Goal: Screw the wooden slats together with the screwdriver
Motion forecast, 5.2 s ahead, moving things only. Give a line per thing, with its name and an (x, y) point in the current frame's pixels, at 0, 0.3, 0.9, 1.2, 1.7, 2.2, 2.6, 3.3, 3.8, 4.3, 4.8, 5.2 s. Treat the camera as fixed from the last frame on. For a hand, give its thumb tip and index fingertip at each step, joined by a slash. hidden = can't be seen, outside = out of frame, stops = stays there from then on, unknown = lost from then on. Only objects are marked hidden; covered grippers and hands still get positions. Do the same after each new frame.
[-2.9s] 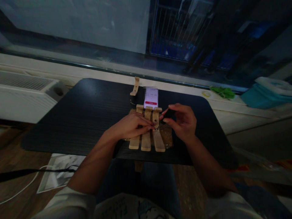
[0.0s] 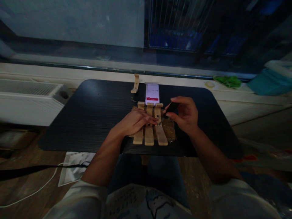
right hand: (165, 115)/(171, 101) (164, 116)/(170, 101) (168, 119)/(168, 105) (164, 120)/(167, 106) (163, 118)/(167, 104) (171, 115)/(167, 103) (169, 116)/(168, 104) (166, 118)/(168, 105) (169, 117)/(168, 103) (165, 120)/(170, 105) (165, 119)/(167, 106) (169, 118)/(168, 104)

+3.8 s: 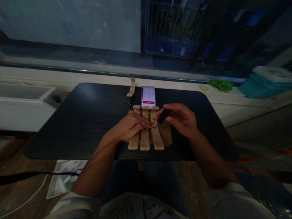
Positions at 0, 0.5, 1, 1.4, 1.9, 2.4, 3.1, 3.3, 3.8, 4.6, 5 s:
right hand: (165, 120)/(164, 107) (161, 123)/(165, 109) (160, 123)/(162, 110) (164, 122)/(163, 107) (161, 121)/(163, 107) (159, 123)/(164, 107) (165, 120)/(163, 106) (164, 120)/(162, 106) (160, 121)/(164, 107) (161, 122)/(163, 108) (166, 120)/(162, 107)

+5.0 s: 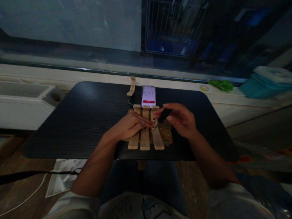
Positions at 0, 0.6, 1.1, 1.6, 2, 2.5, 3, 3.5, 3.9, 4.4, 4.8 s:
left hand: (146, 123)/(154, 128) (146, 123)/(154, 128) (147, 126)/(154, 130) (142, 132)/(154, 131) stops
right hand: (167, 119)/(163, 106) (161, 121)/(165, 108) (162, 119)/(164, 107) (162, 120)/(164, 106) (163, 120)/(165, 107) (164, 122)/(165, 108) (160, 122)/(165, 108) (166, 120)/(165, 107) (162, 122)/(166, 108) stops

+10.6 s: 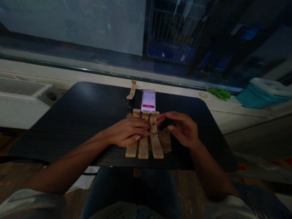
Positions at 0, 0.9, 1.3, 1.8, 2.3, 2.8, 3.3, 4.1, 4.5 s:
right hand: (167, 128)/(166, 116) (162, 129)/(169, 114) (162, 129)/(168, 115) (166, 128)/(167, 113) (162, 128)/(167, 114) (160, 129)/(167, 114) (167, 128)/(166, 113) (162, 128)/(169, 113) (161, 127)/(170, 112)

